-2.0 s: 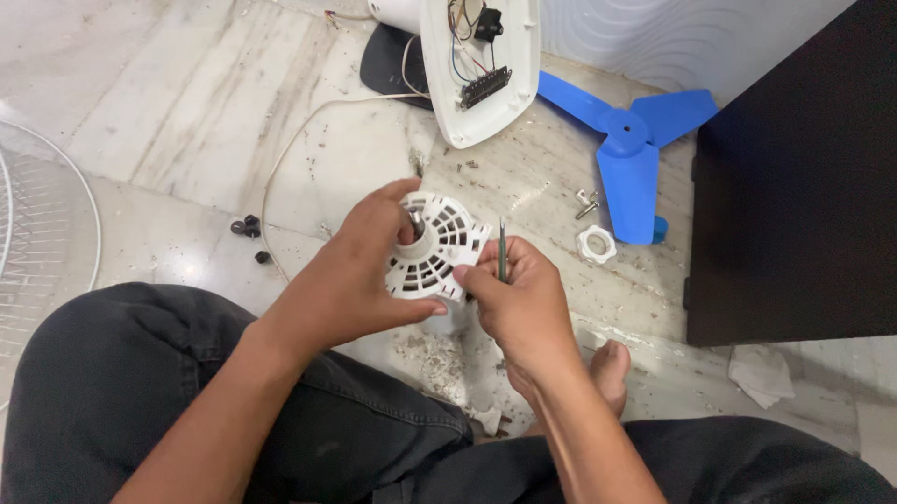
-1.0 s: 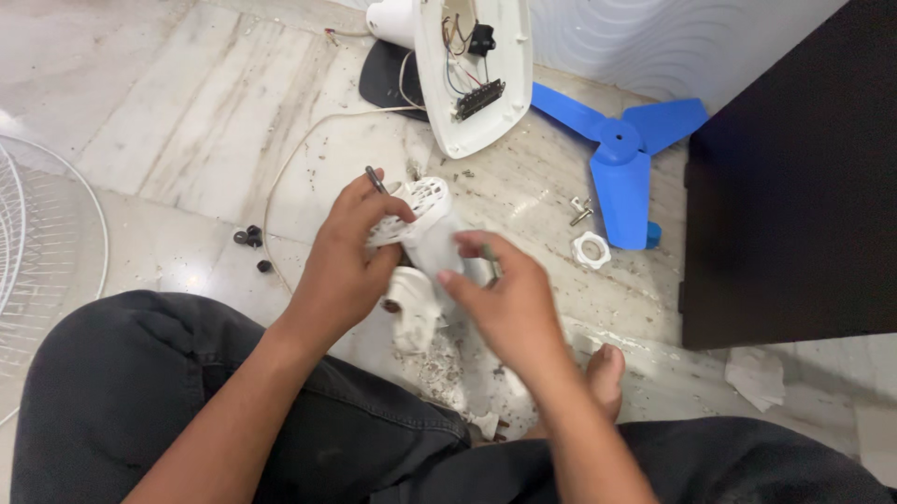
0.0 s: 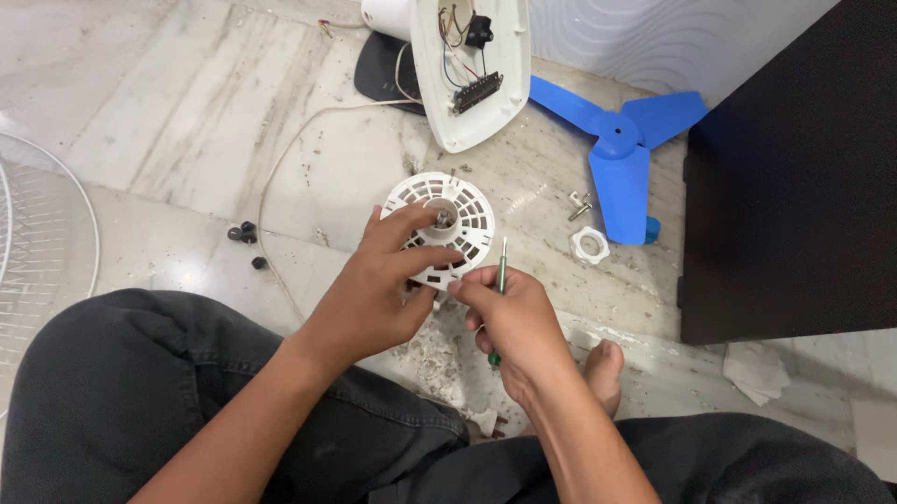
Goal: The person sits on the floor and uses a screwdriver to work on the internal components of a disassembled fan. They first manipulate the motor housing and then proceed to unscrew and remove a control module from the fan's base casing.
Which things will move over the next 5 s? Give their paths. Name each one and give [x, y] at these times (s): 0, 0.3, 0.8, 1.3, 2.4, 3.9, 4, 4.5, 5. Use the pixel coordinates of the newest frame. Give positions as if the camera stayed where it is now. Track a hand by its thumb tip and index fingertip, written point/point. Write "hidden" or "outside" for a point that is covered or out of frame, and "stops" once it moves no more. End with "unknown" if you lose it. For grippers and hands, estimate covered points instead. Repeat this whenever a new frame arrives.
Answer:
green-handled screwdriver: [499, 291] [503, 289] [511, 276] [511, 273] [519, 259] [533, 239] [534, 240] [510, 247] [509, 249]
left hand: [430, 289]/[457, 254] [404, 259]/[412, 204] [403, 235]/[384, 224] [414, 246]/[391, 291] [426, 254]/[407, 260] [413, 234]/[415, 244] [411, 231]/[417, 240] [423, 239]/[408, 233] [430, 241]/[418, 224]
right hand: [454, 284]/[462, 287] [463, 279]/[466, 279] [477, 247]/[482, 257] [477, 253]/[486, 257] [465, 257]/[478, 244] [479, 239]/[495, 214] [474, 243]/[495, 217] [453, 256]/[469, 229] [449, 268]/[478, 241]

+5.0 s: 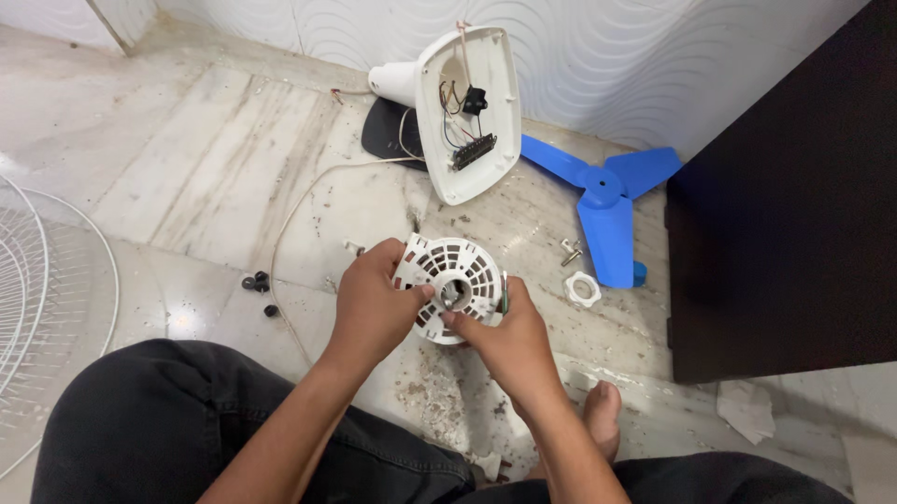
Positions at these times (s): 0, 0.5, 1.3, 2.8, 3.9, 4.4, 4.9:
white fan motor housing: [451, 290] [426, 298] [425, 281] [432, 281] [433, 289] [424, 292] [429, 296]
green-handled screwdriver: [505, 298] [502, 307] [501, 319] [505, 306] [540, 266] [521, 279] [525, 278]
left hand: [429, 291]/[418, 275] [402, 292]/[400, 277] [428, 340]/[401, 234] [427, 331]/[419, 249] [434, 348]/[424, 256] [445, 337]/[428, 256] [431, 309]/[434, 276]
right hand: [448, 317]/[475, 290] [448, 311]/[470, 299] [455, 321]/[467, 284] [500, 280]/[500, 267] [507, 284]/[495, 283] [477, 301]/[480, 290] [480, 298]/[482, 288]

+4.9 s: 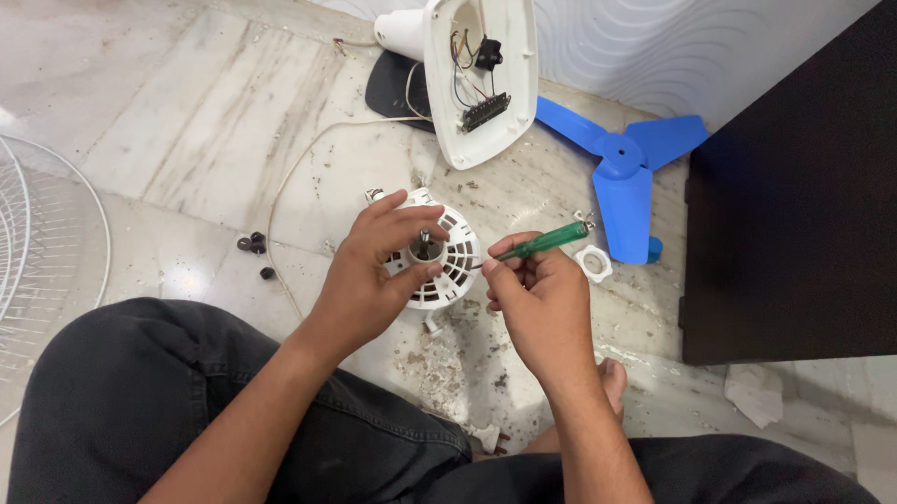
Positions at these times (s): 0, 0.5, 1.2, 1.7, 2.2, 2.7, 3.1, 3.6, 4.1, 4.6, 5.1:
white fan motor housing: [436, 259] [434, 258] [435, 257] [399, 256] [388, 260] [406, 253] [408, 260] [436, 260] [467, 259] [456, 227] [295, 55]
green-handled screwdriver: [538, 244] [538, 245] [525, 282] [467, 311] [468, 312] [490, 294] [490, 300] [511, 291] [556, 291] [524, 250] [369, 79]
left hand: [437, 273]/[441, 238] [435, 269]/[434, 232] [418, 230]/[427, 221] [338, 194]/[358, 204] [322, 188]/[336, 199] [352, 184]/[344, 208] [374, 195]/[361, 224] [424, 229]/[399, 228] [472, 312]/[404, 191] [433, 287]/[401, 224] [287, 111]/[237, 35]
right hand: [489, 263]/[491, 253] [495, 255]/[488, 251] [492, 271]/[510, 278] [434, 307]/[459, 314] [441, 303]/[455, 310] [466, 284]/[494, 283] [472, 289]/[492, 289] [489, 279]/[511, 285] [524, 258]/[520, 256] [487, 227]/[489, 223] [320, 61]/[340, 52]

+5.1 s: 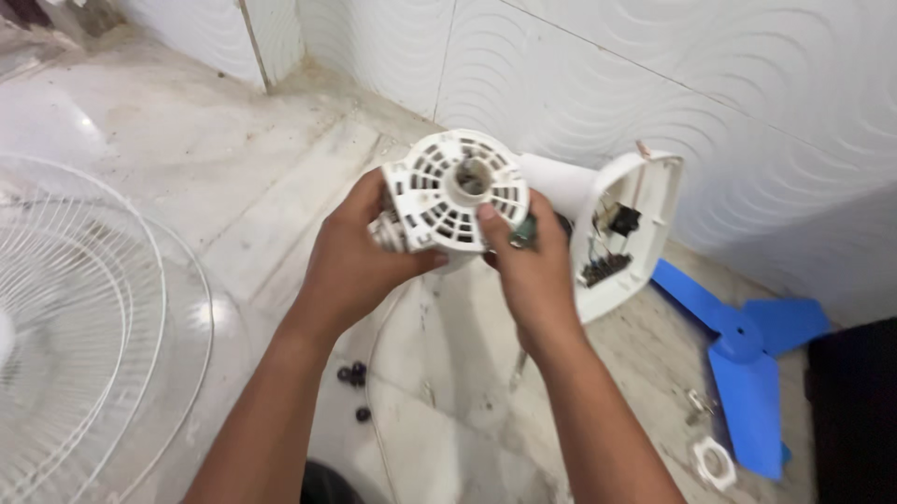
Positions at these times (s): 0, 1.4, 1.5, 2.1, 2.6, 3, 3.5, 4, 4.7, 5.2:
white fan motor housing: [455, 196] [356, 195] stops
green-handled screwdriver: [524, 231] [522, 310] [590, 372] [663, 333] [661, 368] [691, 393] [694, 424] outside outside outside
white fan base casing with wiring: [619, 234] [619, 234] [619, 234] [619, 234] [619, 234] [609, 196] [579, 231] [530, 398] outside outside
left hand: [446, 261]/[414, 180] [412, 206]/[347, 174] [434, 219]/[374, 182] [502, 286]/[488, 259] [535, 291]/[517, 254] [557, 245]/[546, 241] [523, 292]/[520, 273] [464, 493]/[470, 449] outside outside
right hand: [484, 212]/[495, 195] [488, 307]/[502, 252] [542, 362]/[552, 304] [635, 321]/[646, 295] [635, 346]/[647, 322] [664, 367]/[673, 334] [671, 401]/[684, 364] [688, 497]/[655, 454] outside outside

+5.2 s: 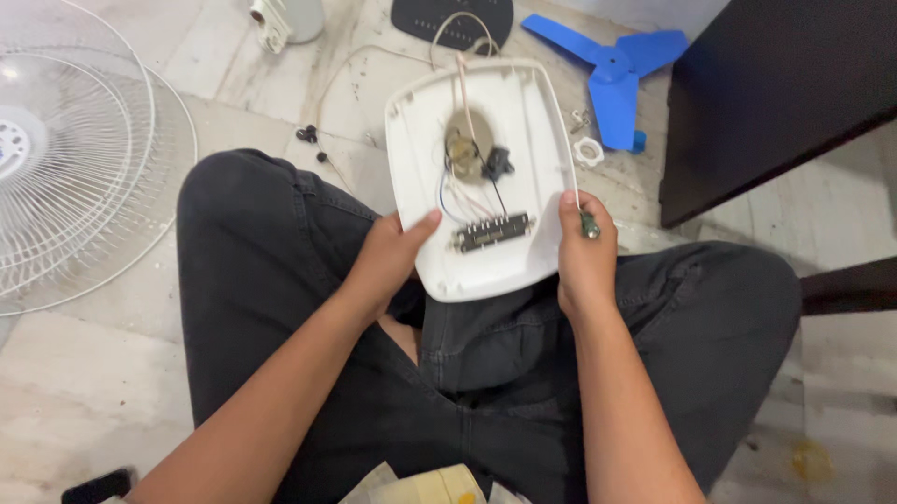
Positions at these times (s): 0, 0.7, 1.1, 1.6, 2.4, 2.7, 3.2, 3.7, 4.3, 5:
green-handled screwdriver: [589, 224] [522, 291] [514, 274] [522, 232] [524, 242] [530, 242] [524, 243] [515, 248] [503, 249] [519, 257]
white fan base casing with wiring: [481, 178] [500, 198] [484, 177] [486, 149] [499, 143] [501, 143] [491, 147] [494, 156] [497, 161] [502, 167]
left hand: [435, 216]/[444, 221] [451, 252]/[452, 244] [450, 236]/[455, 221] [451, 215]/[463, 195] [454, 204]/[463, 187] [451, 203]/[461, 183] [444, 211]/[456, 191] [447, 216]/[458, 196] stops
right hand: [570, 193]/[557, 195] [492, 275]/[496, 268] [480, 260]/[479, 248] [485, 225]/[482, 218] [492, 230]/[490, 218] [492, 227]/[491, 212] [486, 230]/[487, 220] [479, 237]/[483, 229] [479, 241]/[484, 231] [490, 238]/[486, 233]

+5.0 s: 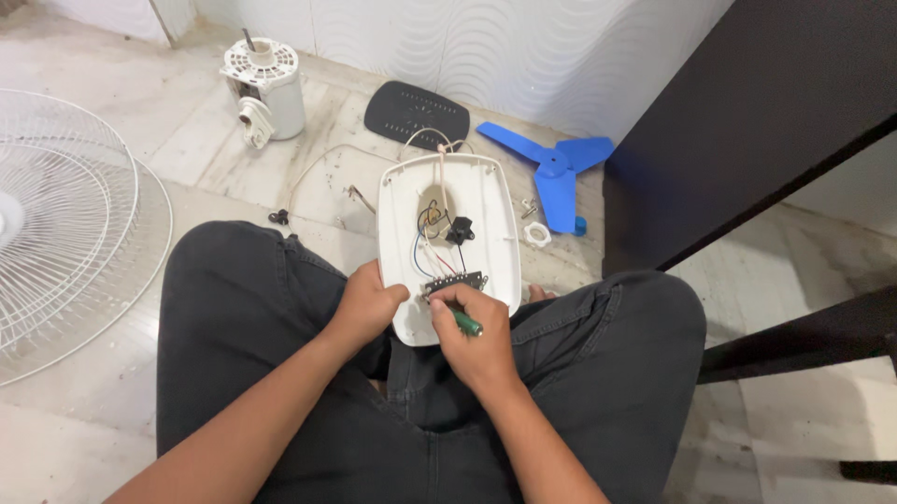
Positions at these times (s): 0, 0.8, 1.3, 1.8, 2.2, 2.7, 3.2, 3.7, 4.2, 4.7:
green-handled screwdriver: [462, 319] [459, 324] [448, 325] [465, 310] [462, 314] [464, 310] [450, 312] [449, 312] [442, 305] [443, 304]
white fan base casing with wiring: [448, 245] [445, 246] [438, 235] [441, 243] [440, 246] [435, 239] [431, 238] [430, 245] stops
left hand: [402, 289]/[410, 274] [399, 288]/[407, 273] [394, 281]/[402, 264] [394, 282]/[403, 262] [393, 283]/[402, 262] [390, 279]/[399, 258] stops
right hand: [437, 303]/[434, 299] [438, 311]/[449, 305] [426, 313]/[429, 314] [454, 296]/[443, 296] [442, 306]/[449, 301] [441, 297]/[459, 306] [437, 305]/[451, 302] [436, 310]/[442, 304] [447, 300]/[452, 290] [448, 292]/[457, 277]

